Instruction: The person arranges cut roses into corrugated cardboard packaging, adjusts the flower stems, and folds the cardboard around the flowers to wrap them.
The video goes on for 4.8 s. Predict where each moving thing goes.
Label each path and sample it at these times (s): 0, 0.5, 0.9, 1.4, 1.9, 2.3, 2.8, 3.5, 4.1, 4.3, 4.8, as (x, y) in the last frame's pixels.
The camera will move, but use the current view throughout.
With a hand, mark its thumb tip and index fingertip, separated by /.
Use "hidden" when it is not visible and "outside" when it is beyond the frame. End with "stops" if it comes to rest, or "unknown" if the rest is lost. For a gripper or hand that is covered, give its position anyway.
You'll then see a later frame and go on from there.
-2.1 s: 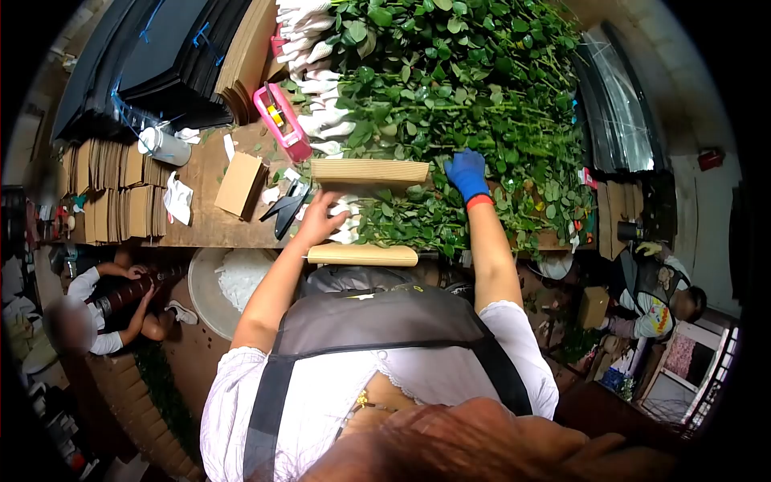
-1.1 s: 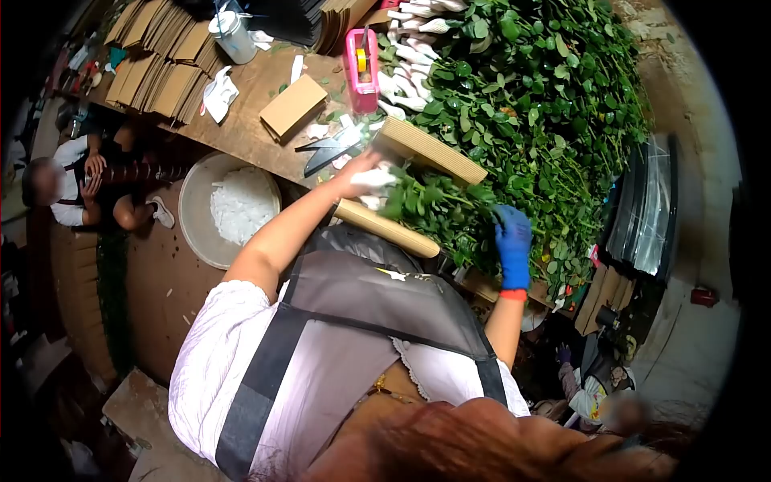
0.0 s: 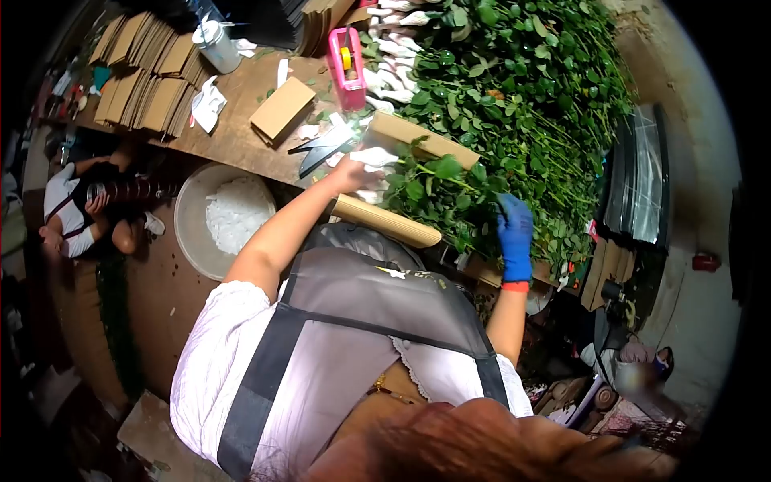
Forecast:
long-stemmed rose: (434, 175) (418, 170) hidden hidden hidden hidden hidden hidden hidden hidden hidden
white mesh bud sleeves: hidden (374, 176) (375, 176) (350, 151) (336, 134) (347, 146) (345, 168) (342, 181) (198, 210) hidden hidden
left hand: (381, 174)/(380, 158) (381, 175)/(376, 155) (382, 151)/(375, 148) (360, 151)/(347, 154) (339, 133)/(334, 140) (344, 145)/(341, 149) (354, 170)/(348, 176) (362, 181)/(355, 189) (258, 183)/(248, 179) (358, 188)/(351, 158) (360, 200)/(363, 160)
right hand: (501, 211)/(498, 194) (414, 180)/(424, 167) (406, 173)/(416, 158) (406, 172)/(416, 162) (399, 179)/(414, 168) (397, 184)/(415, 167) (393, 191)/(412, 163) (382, 199)/(391, 199) (378, 199)/(378, 202) (368, 194)/(367, 191) (380, 187)/(384, 185)

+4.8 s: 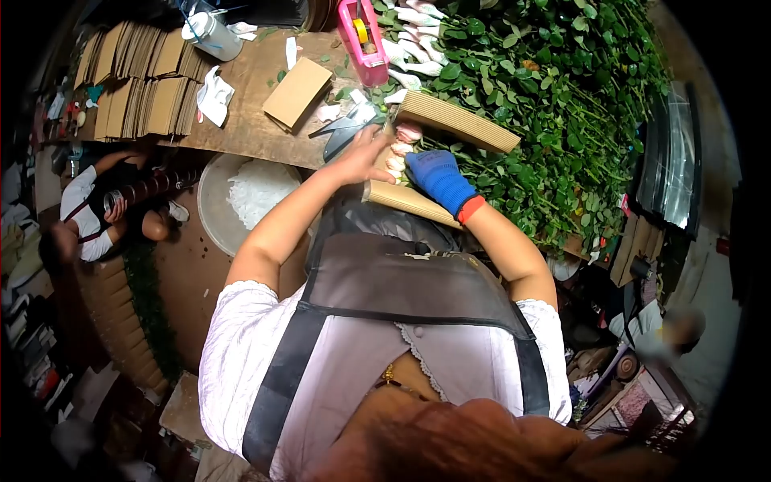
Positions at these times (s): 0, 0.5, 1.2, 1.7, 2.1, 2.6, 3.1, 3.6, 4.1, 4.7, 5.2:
long corrugated cardboard sheet: hidden hidden hidden hidden hidden hidden outside (509, 72) (472, 108) (454, 114) (446, 126)
curled corrugated cardboard wrapper: (435, 163) (437, 163) (437, 164) (436, 161) (436, 161) (418, 206) stops
left hand: (391, 183)/(391, 139) (398, 167)/(396, 139) (403, 156)/(396, 127) (407, 148)/(395, 132) (407, 148)/(398, 132) (374, 104)/(363, 93) outside (379, 136)/(366, 123) (379, 162)/(359, 157) (412, 184)/(419, 150) (416, 181)/(433, 150)
right hand: (412, 167)/(416, 165) (415, 155)/(420, 151) (417, 149)/(421, 141) (420, 144)/(433, 145) (417, 142)/(424, 144) (426, 154)/(427, 132) (420, 171)/(425, 143) (485, 160)/(480, 158) (428, 190)/(424, 179) (424, 132)/(437, 97) (308, 110)/(287, 85)

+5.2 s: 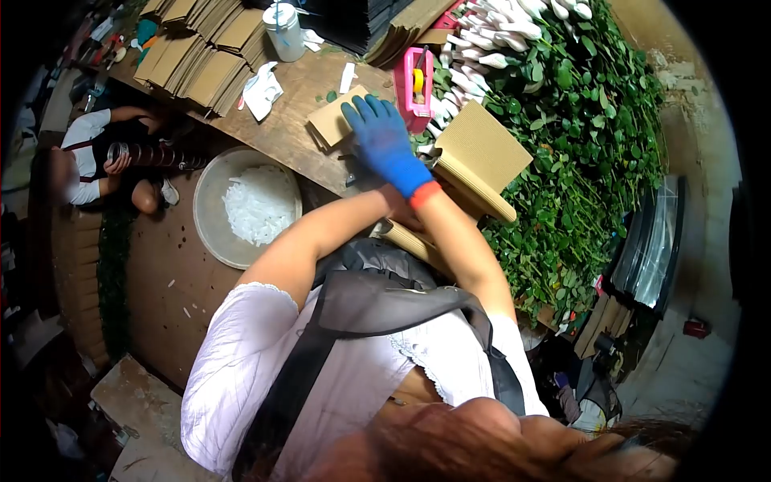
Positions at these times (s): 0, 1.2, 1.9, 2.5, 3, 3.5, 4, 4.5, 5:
long corrugated cardboard sheet: (464, 187) (474, 188) (481, 189) stops
small cardboard piece: (340, 117) (427, 212) (431, 210) (433, 208) (431, 211) hidden hidden hidden hidden
long-stemmed rose: hidden hidden hidden (536, 183) (541, 187) (471, 254) (472, 261) (472, 261) hidden
long-stemmed rose: hidden hidden hidden hidden hidden hidden (559, 192) (485, 257) (485, 257)
left hand: (425, 229)/(447, 205) (402, 197)/(418, 179) (424, 210)/(432, 206) (424, 208)/(434, 204) (418, 222)/(431, 203) (411, 228)/(427, 206) (416, 231)/(421, 220) (416, 233)/(438, 194) (426, 221)/(430, 207)
right hand: (356, 136)/(347, 106) (434, 213)/(440, 230) (512, 201)/(534, 175) (551, 203)/(561, 196) (585, 248)/(592, 236) (516, 272)/(519, 262) (578, 218)/(580, 212) (505, 280)/(506, 272) (519, 225)/(523, 220)

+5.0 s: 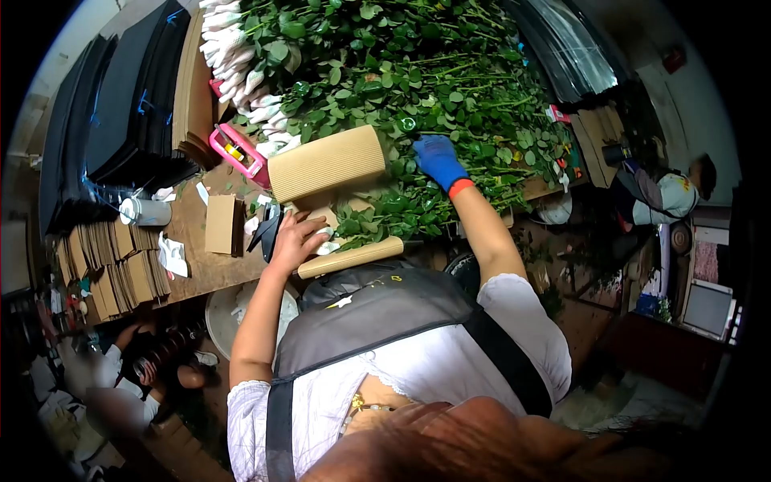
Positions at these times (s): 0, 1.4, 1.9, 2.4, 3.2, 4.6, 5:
long-stemmed rose: hidden (365, 111) (359, 140) (391, 195) hidden hidden hidden
white mesh bud sleeves: hidden hidden hidden hidden hidden (313, 224) (282, 226)
left hand: (326, 238)/(323, 224) (326, 239)/(324, 216) (323, 224)/(320, 212) (323, 223)/(316, 204) (324, 221)/(315, 204) (302, 207)/(306, 217) (295, 219)/(288, 229)
right hand: (419, 152)/(419, 145) (413, 84)/(409, 67) (482, 130)/(473, 121) (460, 154)/(452, 150) (439, 155)/(427, 142) (341, 200)/(351, 192) (343, 216)/(349, 196)

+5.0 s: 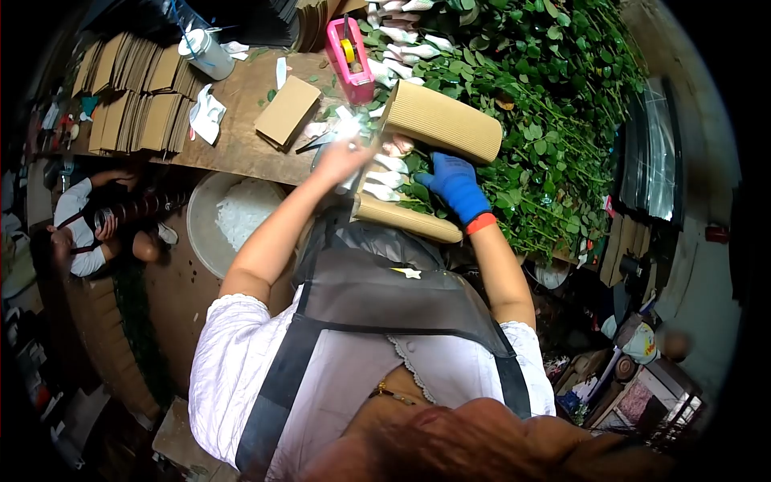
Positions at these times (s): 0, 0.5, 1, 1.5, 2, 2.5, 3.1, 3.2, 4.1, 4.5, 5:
white mesh bud sleeves: (354, 149) (354, 166) (333, 186) hidden hidden hidden hidden hidden hidden hidden hidden
left hand: (372, 150)/(356, 155) (369, 166)/(357, 165) (347, 169)/(337, 173) (361, 170)/(360, 178) (357, 184)/(343, 154) (384, 199)/(380, 150) (387, 186)/(382, 154) (387, 186)/(382, 154) (395, 166)/(383, 146) stops
right hand: (418, 175)/(431, 161) (414, 184)/(432, 163) (418, 184)/(432, 158) (398, 200)/(407, 193) (404, 198)/(406, 194) (399, 185)/(404, 182) (398, 173)/(404, 166) (398, 176)/(404, 168) (405, 164)/(413, 161) (411, 163)/(407, 145) (505, 147)/(508, 127)

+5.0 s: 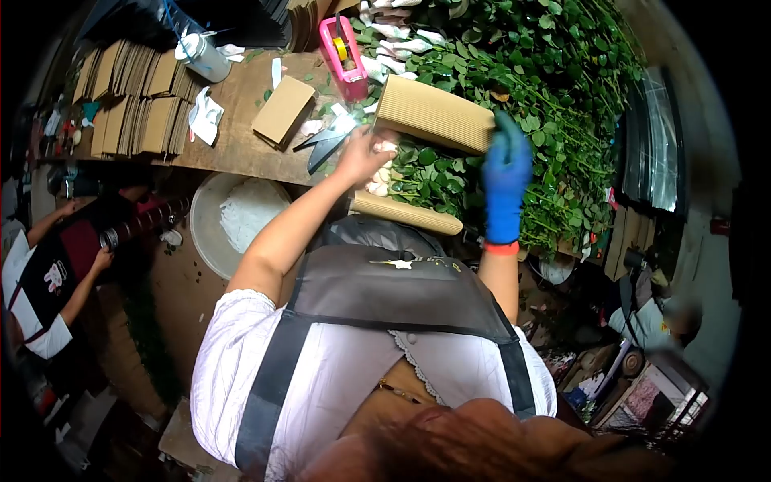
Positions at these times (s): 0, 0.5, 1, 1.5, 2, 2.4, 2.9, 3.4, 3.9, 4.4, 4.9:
long corrugated cardboard sheet: (436, 117) (411, 206) (414, 186) (414, 184) (396, 196) (407, 207) (405, 205) (401, 202) (414, 190) stops
small cardboard piece: hidden hidden (281, 109) (281, 109) (277, 114) (379, 142) (400, 172) (388, 165) (397, 166) stops
long-stemmed rose: hidden hidden hidden hidden hidden hidden hidden hidden (504, 63) (542, 83) (455, 213)
left hand: (390, 155)/(383, 140) (384, 143)/(379, 122) (400, 192)/(420, 158) (396, 187)/(416, 155) (406, 190)/(413, 147) (402, 189)/(411, 173) (397, 184)/(409, 158) (377, 162)/(385, 151) (388, 174)/(390, 167) (388, 176)/(392, 166) (384, 198)/(395, 171)
right hand: (498, 137)/(500, 117) (449, 176)/(449, 152) (422, 197)/(425, 168) (355, 198)/(350, 180) (288, 120)/(276, 112) (381, 147)/(387, 142) (401, 174)/(401, 169) (396, 167)/(417, 183) (514, 73)/(514, 64) (566, 100)/(568, 81) (493, 225)/(485, 214)

